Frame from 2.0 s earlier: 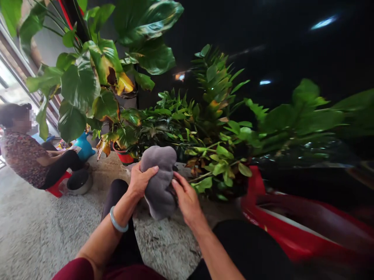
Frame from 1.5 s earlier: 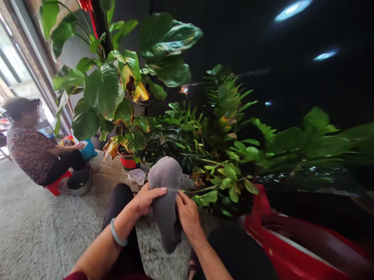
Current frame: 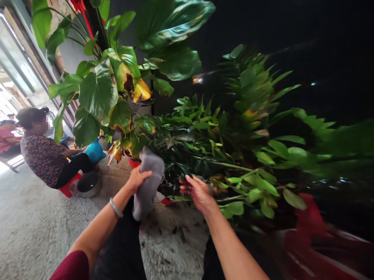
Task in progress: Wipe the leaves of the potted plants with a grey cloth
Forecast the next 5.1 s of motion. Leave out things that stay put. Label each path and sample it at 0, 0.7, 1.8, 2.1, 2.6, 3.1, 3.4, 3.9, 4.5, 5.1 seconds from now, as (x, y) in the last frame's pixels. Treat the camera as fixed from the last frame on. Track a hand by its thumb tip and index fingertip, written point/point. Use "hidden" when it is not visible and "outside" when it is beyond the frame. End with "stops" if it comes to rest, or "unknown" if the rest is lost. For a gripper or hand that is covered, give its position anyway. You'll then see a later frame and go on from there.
grey cloth: (148, 182) (150, 179) (191, 170) (186, 169) (178, 167) (148, 165) (142, 171) (165, 193) (206, 160) (184, 139)
left hand: (154, 172)/(151, 169) (149, 172)/(148, 169) (191, 166)/(194, 163) (194, 171)/(192, 167) (183, 173)/(181, 168) (152, 161)/(150, 159) (143, 164)/(143, 161) (167, 190)/(165, 187) (208, 155)/(207, 151) (185, 143)/(183, 138)
right hand: (183, 176)/(185, 178) (185, 179)/(189, 181) (190, 183)/(194, 187) (188, 183)/(192, 186) (185, 182)/(189, 185) (184, 183)/(188, 185) (186, 183)/(190, 186) (188, 185)/(193, 186) (188, 186)/(192, 188) (187, 185)/(192, 184)

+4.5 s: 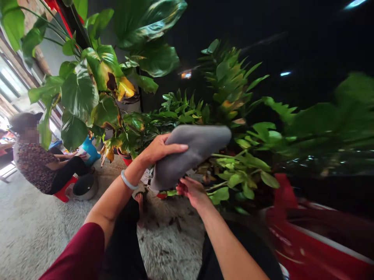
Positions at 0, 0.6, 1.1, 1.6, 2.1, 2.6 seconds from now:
grey cloth: (187, 152) (167, 134) (158, 144) (134, 149) (130, 155) (164, 173)
left hand: (187, 148)/(188, 144) (168, 138)/(166, 134) (157, 145)/(158, 142) (133, 142)/(132, 140) (127, 145)/(126, 143) (160, 172)/(159, 167)

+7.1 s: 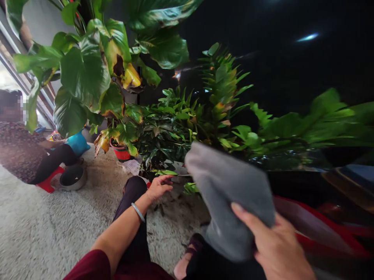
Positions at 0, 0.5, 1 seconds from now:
grey cloth: hidden (202, 213) (170, 194)
left hand: (172, 189)/(175, 178) (150, 174)/(148, 171) (145, 162)/(143, 158)

